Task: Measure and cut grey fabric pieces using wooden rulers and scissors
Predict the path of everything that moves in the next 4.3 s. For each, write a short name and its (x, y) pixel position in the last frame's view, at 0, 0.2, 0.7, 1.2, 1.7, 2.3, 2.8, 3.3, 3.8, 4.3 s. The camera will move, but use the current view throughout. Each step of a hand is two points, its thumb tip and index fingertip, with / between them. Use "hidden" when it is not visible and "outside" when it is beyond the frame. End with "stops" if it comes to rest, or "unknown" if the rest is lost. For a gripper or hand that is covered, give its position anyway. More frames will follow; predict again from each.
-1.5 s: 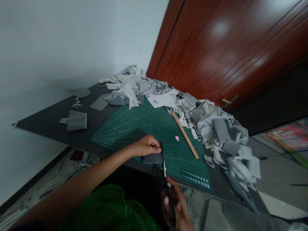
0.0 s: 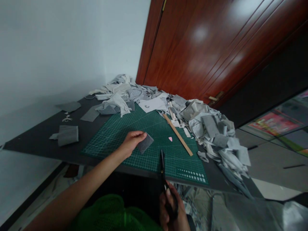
black tailor scissors: (164, 180) (176, 170) (196, 152) (180, 123) (184, 127) stops
folded dark grey fabric piece: (145, 143) (147, 144) (147, 143) (153, 139) (164, 129) (165, 132) (164, 133) (165, 133) (168, 129) (167, 128)
left hand: (149, 134)/(147, 139) (151, 136)/(149, 140) (150, 134)/(148, 138) (160, 131)/(155, 136) (167, 123)/(164, 126) (168, 127)/(166, 127) (166, 127)/(163, 129) (167, 127)/(163, 131) (167, 126)/(164, 128) (166, 124)/(162, 126)

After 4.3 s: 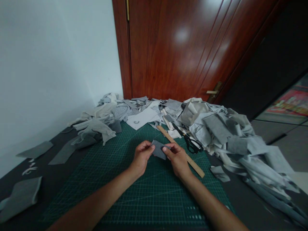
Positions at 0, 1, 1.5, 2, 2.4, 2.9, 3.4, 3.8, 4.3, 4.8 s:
folded dark grey fabric piece: (159, 150) (159, 149) (162, 144) (153, 149) (156, 150) (156, 150) (158, 158) (159, 158) (160, 156) (160, 155)
left hand: (156, 146)/(153, 149) (157, 143)/(154, 148) (155, 140)/(161, 150) (154, 145)/(155, 143) (157, 146)/(157, 141) (158, 146)/(156, 139) (160, 148)/(159, 141) (160, 149)/(160, 145) (161, 150)/(159, 151) (159, 148)/(156, 149)
right hand: (162, 148)/(164, 148) (163, 146)/(165, 149) (169, 149)/(164, 148) (154, 161)/(151, 161) (157, 161)/(151, 159) (155, 164)/(152, 163) (161, 151)/(161, 154) (161, 153)/(160, 155) (163, 151)/(161, 152) (163, 152)/(163, 147)

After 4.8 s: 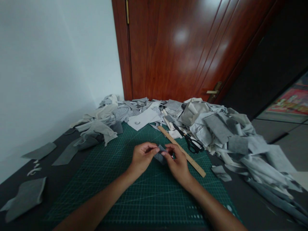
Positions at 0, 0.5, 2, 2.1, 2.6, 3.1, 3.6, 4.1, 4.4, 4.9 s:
folded dark grey fabric piece: (161, 155) (161, 156) (162, 159) (163, 159) (161, 150) (162, 149) (161, 149) (162, 150) (161, 151) (159, 152)
left hand: (160, 149)/(158, 149) (160, 151)/(160, 145) (164, 153)/(161, 146) (163, 152)/(160, 146) (158, 144)/(165, 157) (160, 147)/(162, 150) (159, 146)/(162, 149) (159, 147)/(159, 156) stops
right hand: (164, 152)/(164, 147) (161, 154)/(161, 149) (166, 149)/(164, 154) (166, 148)/(165, 154) (166, 155)/(161, 154) (163, 153)/(168, 143) (167, 146)/(164, 151) (168, 146)/(169, 149) (164, 150)/(164, 153) (162, 153)/(159, 153)

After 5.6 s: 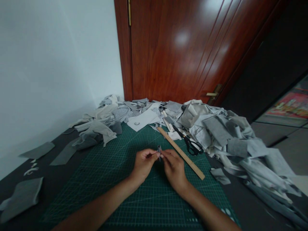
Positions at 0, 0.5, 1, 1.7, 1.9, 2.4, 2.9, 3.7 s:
folded dark grey fabric piece: (160, 153) (159, 150) (158, 150) (161, 162) (162, 161) (162, 160) (162, 154) (163, 153)
left hand: (160, 153)/(160, 155) (160, 152)/(161, 154) (156, 151)/(159, 151) (162, 155)/(164, 160) (164, 155)/(164, 160) (164, 154)/(163, 159) (162, 153)/(161, 156) (159, 150)/(159, 153)
right hand: (164, 157)/(157, 152) (163, 160)/(154, 151) (158, 165)/(152, 152) (161, 154)/(161, 157) (162, 153)/(163, 155) (164, 151)/(164, 155) (164, 150)/(162, 147) (164, 150)/(163, 149)

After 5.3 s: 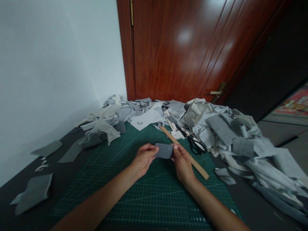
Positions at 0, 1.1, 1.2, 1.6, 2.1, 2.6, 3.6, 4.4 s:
folded dark grey fabric piece: (164, 151) (163, 152) (162, 151) (164, 155) (163, 153) (162, 152) (162, 154) (167, 158)
right hand: (174, 145)/(169, 146) (168, 148)/(164, 149) (168, 149)/(165, 149) (162, 155)/(165, 156) (165, 153)/(163, 152) (165, 153)/(161, 151) (166, 149)/(167, 148) (164, 154)/(163, 158)

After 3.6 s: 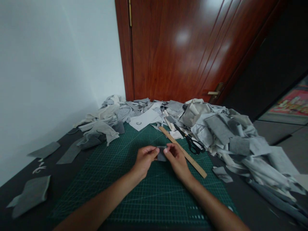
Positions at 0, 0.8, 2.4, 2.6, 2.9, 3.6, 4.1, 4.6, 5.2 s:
folded dark grey fabric piece: (161, 154) (167, 158) hidden hidden (262, 152) stops
flat grey fabric rectangle: (45, 150) (45, 150) (75, 130) (117, 128) (154, 150) (149, 161) (154, 161) (156, 161) (149, 176)
short wooden ruler: (190, 159) (190, 159) (190, 159) (190, 159) (190, 159) (190, 159) (190, 159) (180, 147) (146, 172)
left hand: (162, 149)/(161, 152) (165, 154)/(162, 161) (90, 129)/(92, 125) (106, 126)/(118, 122) (138, 137)/(150, 137) (140, 148)/(146, 146) (147, 164)/(159, 165) (157, 168)/(158, 165) outside/(158, 184)
right hand: (165, 149)/(166, 148) (163, 154)/(163, 157) (194, 143)/(212, 131) (171, 146)/(173, 137) (162, 151)/(161, 144) (155, 174)/(151, 167) (175, 149)/(175, 144) (179, 148)/(180, 147) (157, 171)/(154, 170)

